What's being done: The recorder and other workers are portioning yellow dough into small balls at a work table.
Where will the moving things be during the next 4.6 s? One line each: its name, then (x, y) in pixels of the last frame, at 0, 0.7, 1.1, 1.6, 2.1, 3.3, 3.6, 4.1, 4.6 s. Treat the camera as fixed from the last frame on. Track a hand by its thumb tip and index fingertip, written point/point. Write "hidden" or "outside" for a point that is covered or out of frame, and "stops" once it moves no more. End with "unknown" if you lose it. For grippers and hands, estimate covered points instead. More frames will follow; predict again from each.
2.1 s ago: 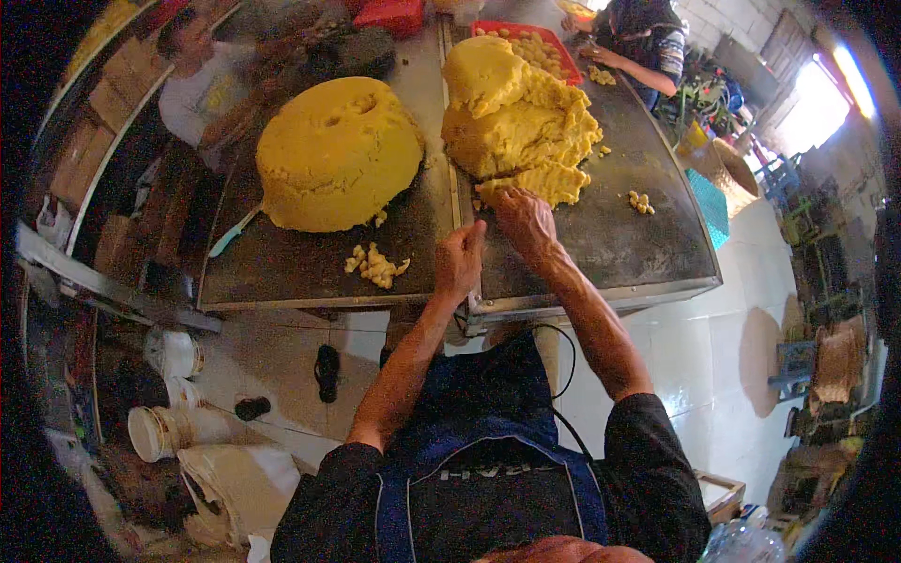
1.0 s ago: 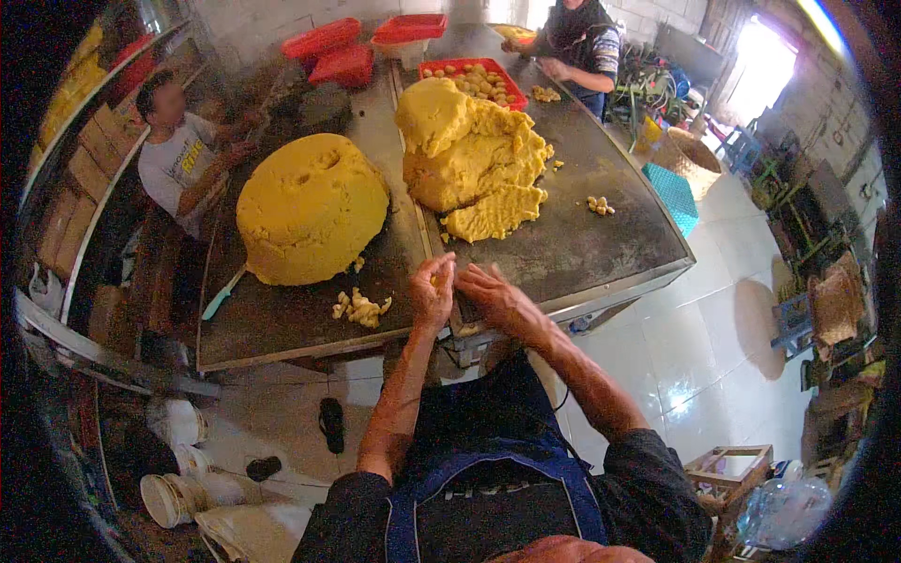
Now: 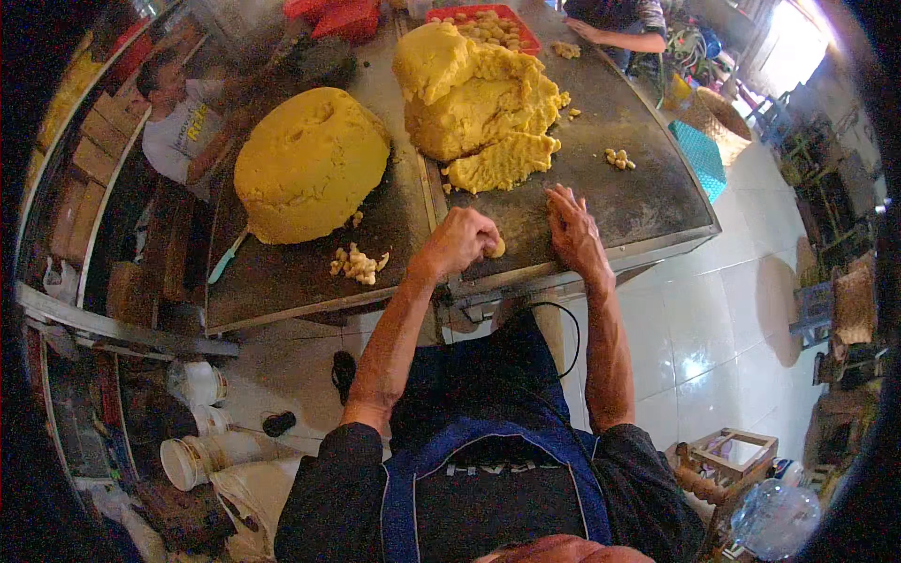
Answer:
left hand: (499, 238)/(500, 232) (521, 236)/(508, 220) (459, 37)/(439, 21) (375, 252)/(366, 249) (351, 243)/(345, 242) (487, 256)/(486, 248) (497, 219)/(492, 206) (518, 218)/(516, 204) (518, 221)/(514, 206)
right hand: (554, 210)/(554, 192) (553, 221)/(560, 205) (556, 221)/(562, 205) (564, 225)/(557, 208) (577, 213)/(578, 202) (585, 210)/(590, 192) (586, 211)/(590, 192) (545, 221)/(546, 212) (557, 230)/(548, 213)

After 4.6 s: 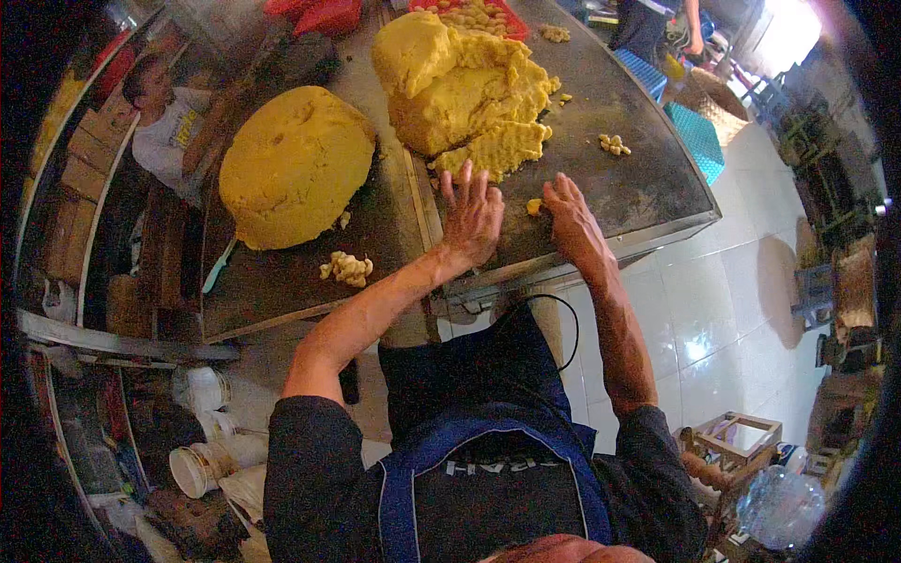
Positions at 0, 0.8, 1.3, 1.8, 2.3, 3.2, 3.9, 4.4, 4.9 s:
small yellow dough ball: hidden (521, 229) (572, 195) (572, 193) (563, 198) hidden hidden hidden (483, 239)
left hand: (510, 213)/(506, 198) (482, 236)/(479, 226) (490, 245)/(485, 239) (482, 230)/(482, 229) (475, 199)/(463, 188) (494, 203)/(484, 192) (489, 203)/(480, 196) (491, 202)/(480, 193) (473, 233)/(470, 229)
right hand: (551, 221)/(542, 204) (522, 243)/(531, 222) (574, 199)/(582, 188) (574, 199)/(582, 188) (567, 202)/(573, 187) (546, 209)/(533, 196) (551, 201)/(551, 186) (578, 195)/(574, 186) (496, 250)/(498, 230)

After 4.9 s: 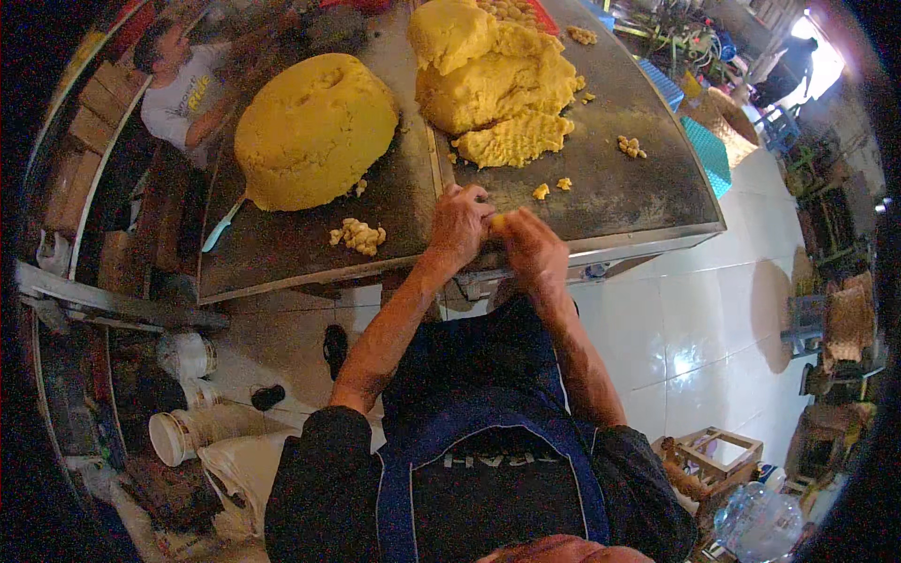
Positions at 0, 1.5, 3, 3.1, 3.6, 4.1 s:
small yellow dough ball: (497, 221) (503, 218) (501, 215) (493, 211) (480, 207) (482, 207)
left hand: (487, 216)/(484, 211) (516, 221)/(515, 203) (533, 222)/(513, 207) (529, 220)/(509, 194) (507, 204)/(499, 206) (506, 198)/(501, 213)
right hand: (510, 233)/(514, 213) (511, 220)/(527, 187) (543, 202)/(562, 163) (554, 189)/(573, 157) (559, 146)/(561, 150) (573, 188)/(576, 173)

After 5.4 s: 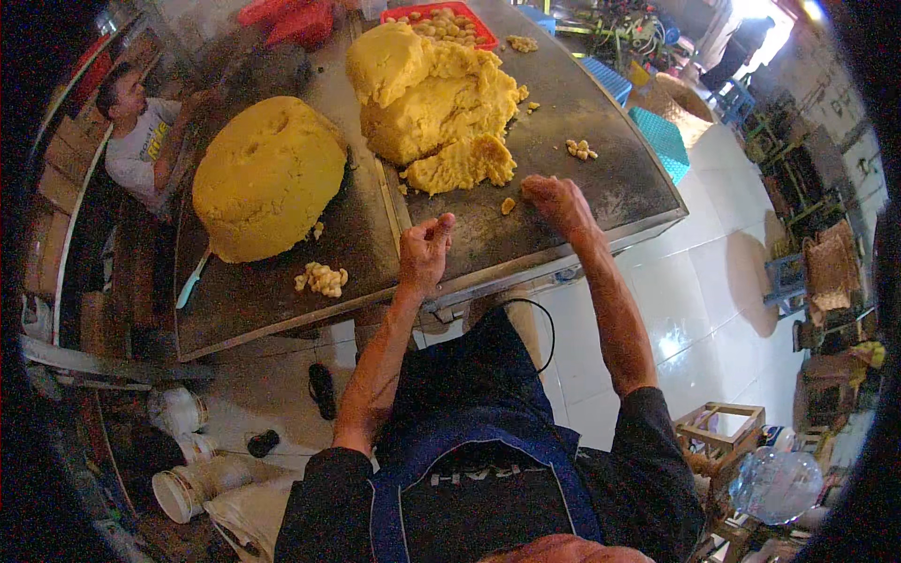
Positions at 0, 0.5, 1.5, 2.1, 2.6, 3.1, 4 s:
small yellow dough ball: hidden hidden hidden (456, 252) (464, 253) (483, 228) hidden
left hand: (449, 216)/(443, 248) (440, 217)/(440, 246) (416, 232)/(428, 234) (459, 246)/(455, 240) (464, 198)/(443, 175) (490, 222)/(452, 184) (289, 249)/(282, 243)
right hand: (537, 190)/(537, 190) (538, 201)/(539, 199) (524, 236)/(519, 220) (553, 200)/(555, 190) (553, 199)/(555, 189) (554, 201)/(551, 192) (558, 206)/(550, 183)

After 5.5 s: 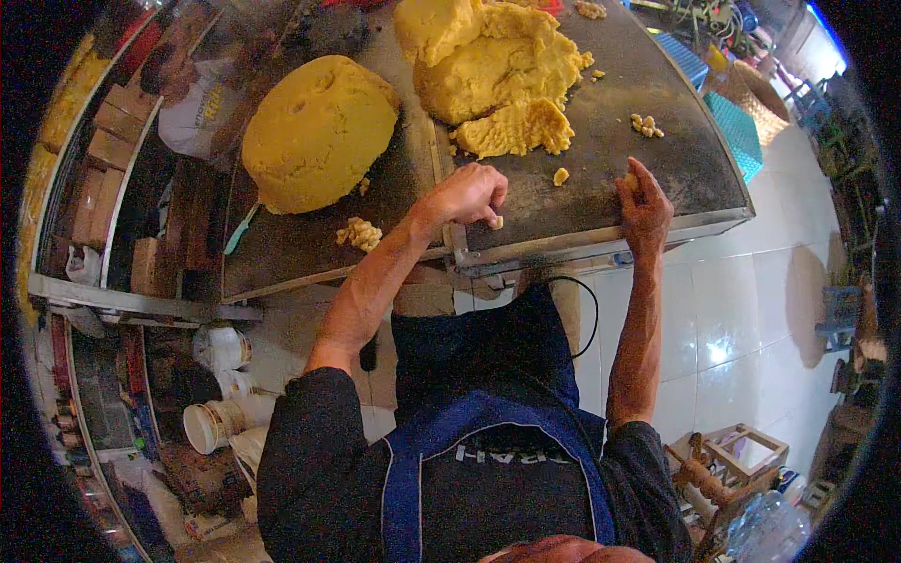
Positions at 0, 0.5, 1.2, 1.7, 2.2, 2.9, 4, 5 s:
small yellow dough ball: (631, 182) (645, 175) (607, 174) (497, 216) (495, 229) (491, 204) (486, 195) (505, 199)
left hand: (505, 219)/(495, 205) (527, 183)/(524, 168) (516, 170)/(510, 160) (485, 208)/(488, 199) (499, 224)/(497, 205) (493, 202)/(494, 183) (507, 201)/(498, 179) (529, 202)/(518, 197)
right hand: (621, 181)/(632, 162) (637, 175)/(649, 159) (604, 179)/(612, 165) (499, 239)/(503, 217) (499, 233)/(502, 219) (501, 209)/(501, 193) (494, 206)/(497, 169) (514, 208)/(511, 173)

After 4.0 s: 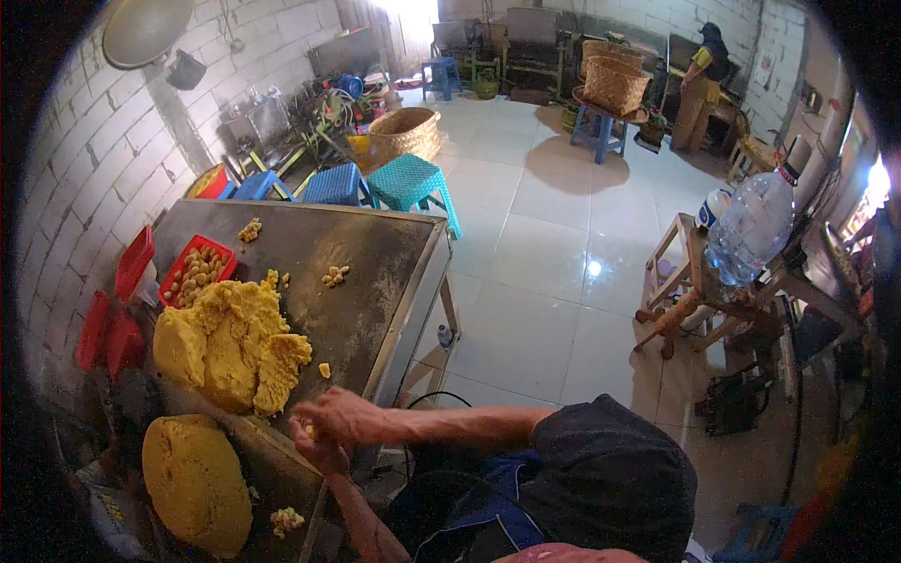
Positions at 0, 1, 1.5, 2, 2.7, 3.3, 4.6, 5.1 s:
small yellow dough ball: (308, 426) (318, 417) (319, 412) (316, 416) (293, 431) hidden (329, 407) (327, 415)
small yellow dough lump: hidden hidden hidden hidden (314, 350) hidden hidden (357, 307)
left hand: (322, 415)/(306, 409) (334, 401)/(328, 405) (331, 401)/(323, 400) (331, 401)/(324, 407) (295, 411)/(305, 417) (288, 428)/(298, 437) (342, 403)/(323, 396) (318, 416)/(314, 406)
right hand: (316, 427)/(293, 408) (324, 417)/(297, 403) (325, 406)/(302, 382) (323, 380)/(307, 359) (313, 355)/(311, 349) (329, 381)/(327, 380) (356, 305)/(351, 300) (352, 306)/(351, 291)

